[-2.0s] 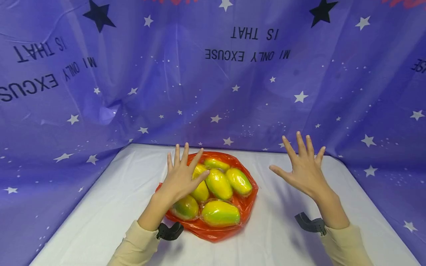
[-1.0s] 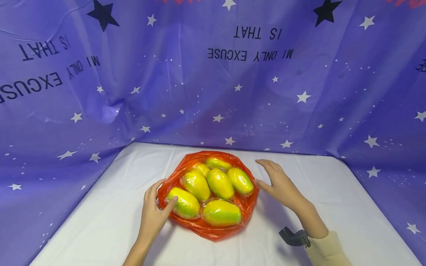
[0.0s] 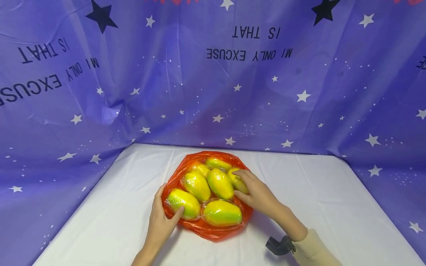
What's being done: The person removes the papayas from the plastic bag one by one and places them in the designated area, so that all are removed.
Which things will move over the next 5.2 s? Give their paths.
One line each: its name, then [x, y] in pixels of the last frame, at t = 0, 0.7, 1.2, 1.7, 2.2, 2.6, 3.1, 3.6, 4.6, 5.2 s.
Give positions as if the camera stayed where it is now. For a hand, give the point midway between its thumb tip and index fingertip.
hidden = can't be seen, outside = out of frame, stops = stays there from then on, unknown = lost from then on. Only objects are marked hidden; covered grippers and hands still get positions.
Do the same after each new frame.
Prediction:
plastic-wrapped yellow-green papaya: [220, 184] [220, 184] [219, 183] [218, 184] [219, 182] [223, 180] [230, 180] [239, 178] [257, 172] [264, 171]
right hand: [232, 183] [217, 181] [214, 183] [215, 182] [215, 179] [219, 177] [226, 176] [236, 173] [257, 166] [265, 164]

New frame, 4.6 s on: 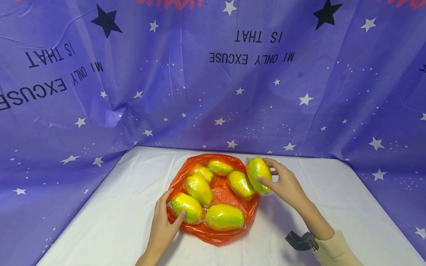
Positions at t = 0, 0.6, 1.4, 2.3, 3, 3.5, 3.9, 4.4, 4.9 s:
plastic-wrapped yellow-green papaya: [260, 176] [267, 174] [275, 176] [277, 178] [277, 179] [276, 180] [276, 180] [275, 180] [271, 179]
right hand: [259, 170] [267, 168] [275, 170] [278, 172] stops

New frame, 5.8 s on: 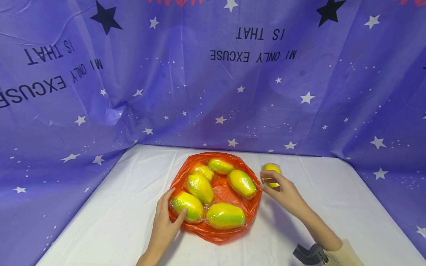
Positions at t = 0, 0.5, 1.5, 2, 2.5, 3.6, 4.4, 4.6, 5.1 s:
plastic-wrapped yellow-green papaya: [226, 216] [226, 216] [226, 216] [226, 216] [227, 215] [227, 212] [236, 203] [239, 201] [250, 193]
right hand: [259, 181] [245, 193] [232, 207] [228, 211] [227, 213] [228, 211] [239, 202] [242, 200] [253, 192]

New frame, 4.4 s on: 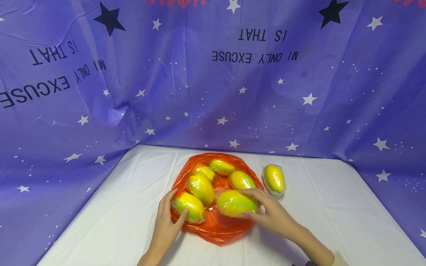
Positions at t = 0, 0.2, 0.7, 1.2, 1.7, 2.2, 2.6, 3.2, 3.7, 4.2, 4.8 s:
plastic-wrapped yellow-green papaya: [238, 204] [241, 202] [251, 194] [260, 187] [268, 183] [275, 181] [281, 180] [289, 177] [295, 176] [299, 177] [300, 181]
right hand: [240, 203] [243, 201] [255, 194] [265, 187] [273, 183] [279, 181] [285, 178] [293, 175] [300, 174] [304, 175] [304, 179]

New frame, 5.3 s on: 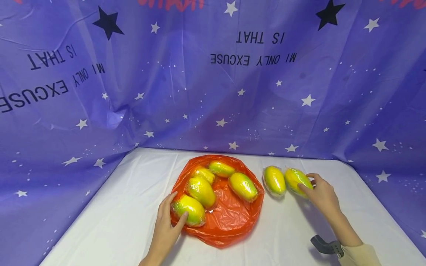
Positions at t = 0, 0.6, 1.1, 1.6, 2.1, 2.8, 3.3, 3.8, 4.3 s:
right hand: [303, 182] [302, 182] [301, 181] [302, 181] [302, 179] [292, 172] [276, 174] [254, 177] [241, 180]

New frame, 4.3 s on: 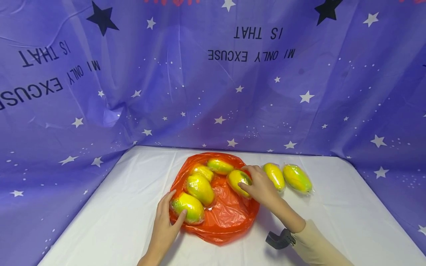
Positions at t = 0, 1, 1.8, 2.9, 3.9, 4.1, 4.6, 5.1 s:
plastic-wrapped yellow-green papaya: [240, 183] [238, 183] [236, 183] [234, 182] [247, 173] [251, 173] [265, 171] [278, 170]
right hand: [240, 177] [236, 182] [236, 184] [236, 182] [249, 173] [253, 172] [266, 169] [281, 168]

